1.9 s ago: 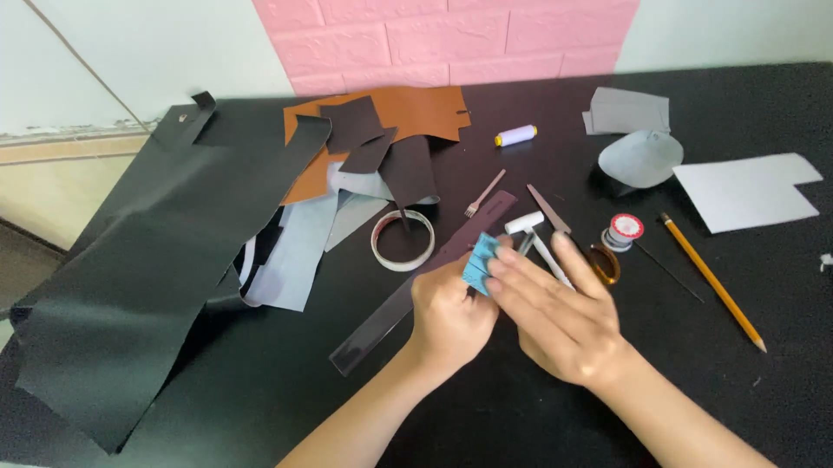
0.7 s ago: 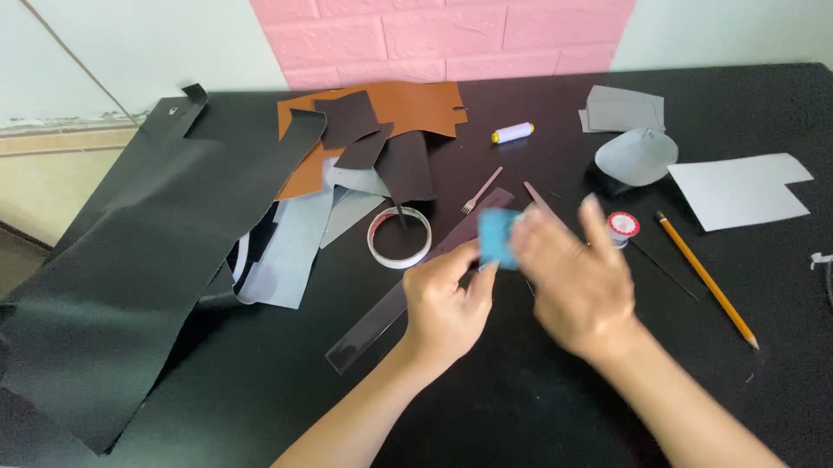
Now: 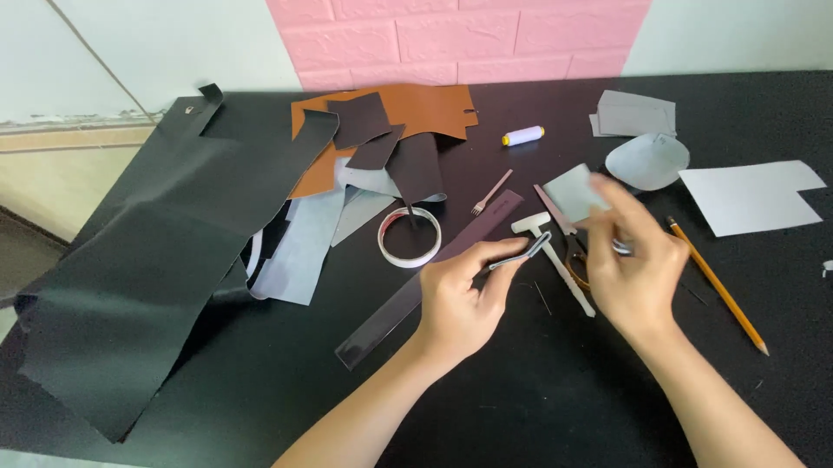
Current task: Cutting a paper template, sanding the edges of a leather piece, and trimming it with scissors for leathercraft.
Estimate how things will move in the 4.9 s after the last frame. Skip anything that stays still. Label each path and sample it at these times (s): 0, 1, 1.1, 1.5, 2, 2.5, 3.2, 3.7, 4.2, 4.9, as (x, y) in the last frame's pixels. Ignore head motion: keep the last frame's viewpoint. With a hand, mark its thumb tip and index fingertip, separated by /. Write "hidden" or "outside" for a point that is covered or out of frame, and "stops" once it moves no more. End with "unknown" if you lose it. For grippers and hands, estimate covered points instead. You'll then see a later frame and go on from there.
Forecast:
small blue-backed sandpaper square: (575, 194) (540, 213) (552, 209) (539, 212) (540, 214) (565, 209) (561, 244) (511, 280) (502, 269) (498, 273)
stitched black leather pouch: (515, 256) (519, 259) (517, 260) (518, 258) (517, 256) (503, 245) (498, 250) (481, 268) (484, 272) (482, 262)
left hand: (518, 258)/(521, 242) (511, 256)/(525, 249) (508, 254)/(519, 248) (511, 254)/(520, 249) (509, 254)/(516, 248) (497, 247)/(501, 241) (498, 246)/(501, 243) (495, 251)/(497, 251) (492, 257)/(499, 263) (486, 257)/(497, 236)
right hand: (607, 210)/(596, 181) (556, 230)/(545, 232) (571, 223)/(558, 227) (552, 230)/(535, 228) (553, 240)/(541, 236) (558, 234)/(565, 225) (594, 259)/(555, 216) (541, 281)/(500, 256) (528, 276)/(496, 263) (522, 288)/(504, 273)

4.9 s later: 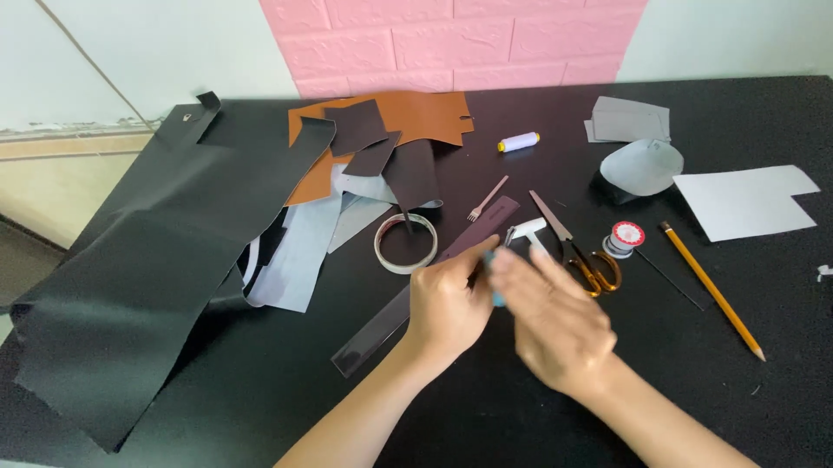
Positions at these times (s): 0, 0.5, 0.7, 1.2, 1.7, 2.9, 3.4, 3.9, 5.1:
small blue-backed sandpaper square: (495, 278) (524, 248) (484, 312) (516, 252) (548, 255) (575, 244) (569, 229) (537, 238) (537, 238)
stitched black leather pouch: (479, 266) (491, 265) (483, 257) (472, 270) (494, 257) (504, 255) (504, 256) (495, 258) (495, 247)
left hand: (484, 262)/(494, 240) (490, 260)/(500, 249) (498, 256)/(501, 245) (459, 237)/(466, 221) (473, 210)/(486, 190) (518, 267)/(496, 292) (500, 246)/(518, 233) (506, 246)/(523, 230) (488, 250)/(505, 241)
right hand: (519, 293)/(500, 278) (543, 254)/(518, 240) (514, 341)/(479, 319) (522, 266)/(498, 237) (516, 268)/(514, 259) (537, 256)/(535, 235) (569, 237)/(558, 210) (552, 246)/(532, 229) (562, 254)/(538, 239)

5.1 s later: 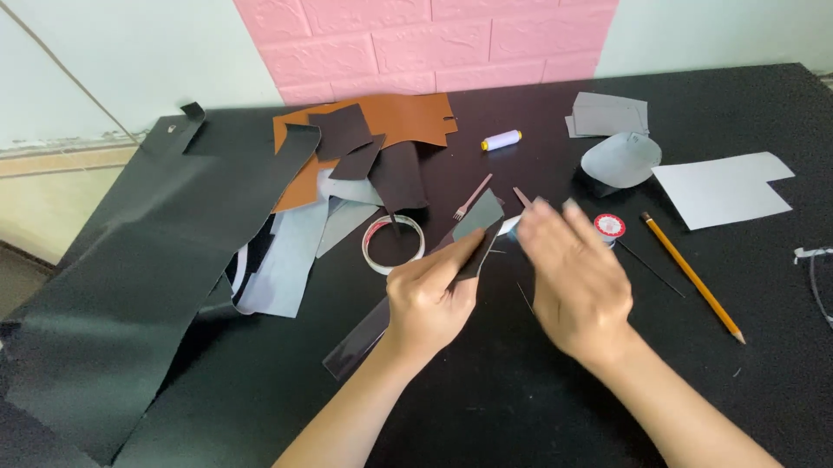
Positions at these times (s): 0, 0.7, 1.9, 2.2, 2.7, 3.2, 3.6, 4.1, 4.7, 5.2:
small blue-backed sandpaper square: (517, 231) (526, 240) (516, 233) (469, 307) (490, 283) (539, 221) (547, 220) (520, 233) (433, 334) (413, 384)
stitched black leather pouch: (476, 242) (486, 245) (481, 259) (484, 249) (485, 253) (478, 248) (483, 251) (489, 254) stops
left hand: (470, 245)/(485, 236) (483, 256)/(491, 242) (487, 251)/(498, 245) (483, 268)/(486, 241) (484, 270)/(490, 242) (479, 251)/(484, 235) (479, 251)/(490, 242) (478, 254)/(491, 253) (477, 275)/(486, 245) (480, 267)/(494, 247)
right hand: (542, 246)/(517, 232) (538, 251)/(511, 241) (513, 251)/(507, 242) (521, 302)/(486, 286) (522, 317)/(493, 290) (567, 254)/(533, 222) (558, 246)/(531, 228) (523, 249)/(507, 238) (493, 347)/(454, 318) (437, 381)/(423, 374)

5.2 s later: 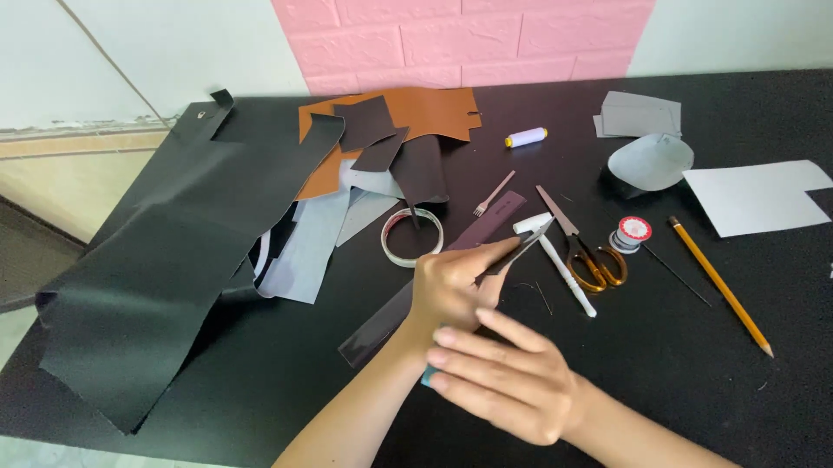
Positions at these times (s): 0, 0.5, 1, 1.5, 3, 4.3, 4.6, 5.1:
small blue-backed sandpaper square: (429, 374) (546, 219) (514, 242) (587, 193) (572, 200) (563, 213) (563, 213) (484, 269)
stitched black leather pouch: (513, 252) (499, 252) (479, 265) (502, 257) (504, 262) (510, 267) (514, 266) (530, 250)
left hand: (500, 263)/(516, 244) (513, 245)/(527, 222) (493, 247)/(515, 243) (493, 242)/(511, 236) (496, 248)/(513, 247) (496, 252)/(518, 256) (495, 251)/(520, 245) (497, 257)/(483, 296)
right hand: (454, 373)/(441, 365) (552, 233)/(545, 218) (549, 241)/(516, 231) (612, 222)/(584, 195) (598, 224)/(572, 202) (597, 230)/(569, 202) (591, 231)/(562, 206) (519, 282)/(477, 267)

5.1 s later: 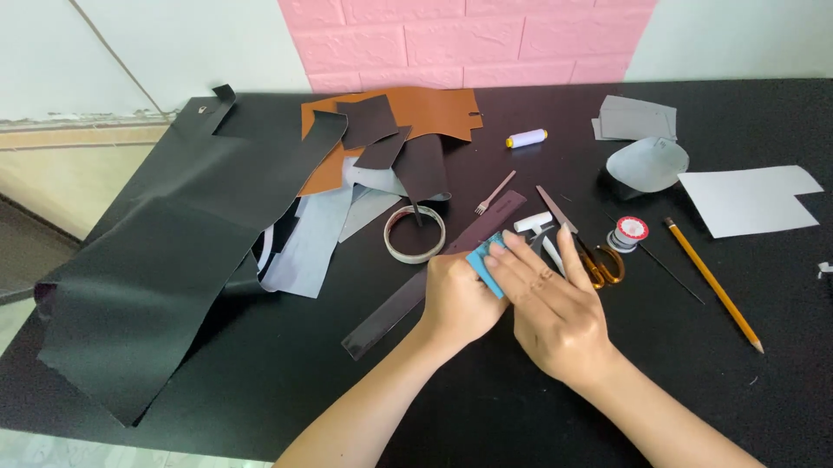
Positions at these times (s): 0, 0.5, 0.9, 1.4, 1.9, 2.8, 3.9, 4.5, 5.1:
small blue-backed sandpaper square: (489, 264) (518, 236) (540, 214) (548, 222) hidden hidden (548, 239) (550, 237) (563, 228)
stitched black leather pouch: (534, 247) (495, 261) (511, 260) (497, 247) (508, 254) (510, 272) (529, 287) (533, 287) (543, 281)
left hand: (501, 254)/(487, 291) (495, 249)/(511, 273) (497, 242)/(514, 230) (502, 228)/(493, 214) (493, 214)/(491, 210) (455, 199)/(470, 215) (482, 229)/(479, 268) (515, 247)/(514, 250) (464, 207)/(470, 221)
right hand: (523, 277)/(483, 261) (543, 254)/(511, 236) (570, 228)/(547, 209) (542, 244)/(523, 226) (530, 245)/(522, 240) (534, 252)/(525, 246) (550, 272)/(536, 263) (553, 270)/(540, 264) (565, 259)/(551, 250)

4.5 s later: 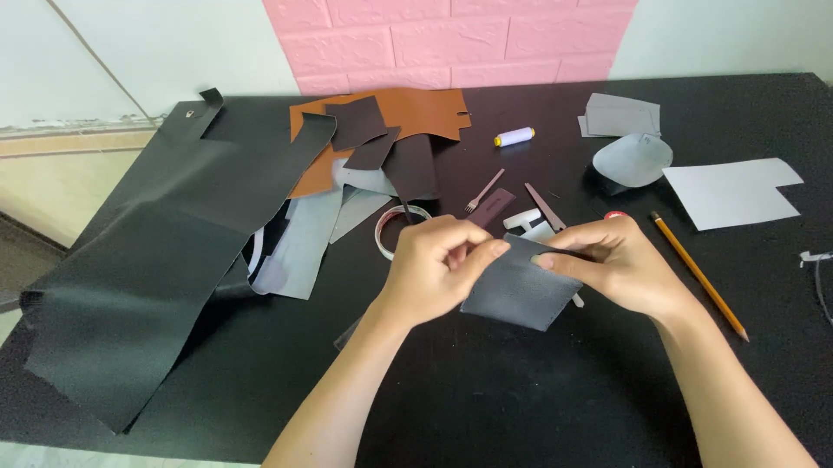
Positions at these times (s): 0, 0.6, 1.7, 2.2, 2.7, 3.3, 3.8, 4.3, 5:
small blue-backed sandpaper square: (539, 233) (551, 223) (570, 215) (505, 261) (513, 237) (569, 202) (526, 240) (500, 246) (555, 209)
stitched black leather pouch: (523, 282) (533, 277) (521, 250) (500, 251) (504, 252) (517, 245) (502, 252) (489, 277) (507, 242)
left hand: (504, 243)/(502, 246) (452, 205)/(459, 219) (505, 242)/(509, 237) (493, 240)/(505, 249) (484, 239)/(500, 242) (494, 242)/(505, 233) (491, 247)/(497, 233) (483, 243)/(490, 243) (489, 237)/(496, 229)
right hand: (542, 265)/(529, 260) (553, 254)/(540, 246) (582, 222)/(589, 179) (539, 256)/(506, 231) (550, 251)/(513, 218) (590, 221)/(562, 190) (575, 240)/(534, 214) (544, 246)/(504, 228) (578, 218)/(552, 194)

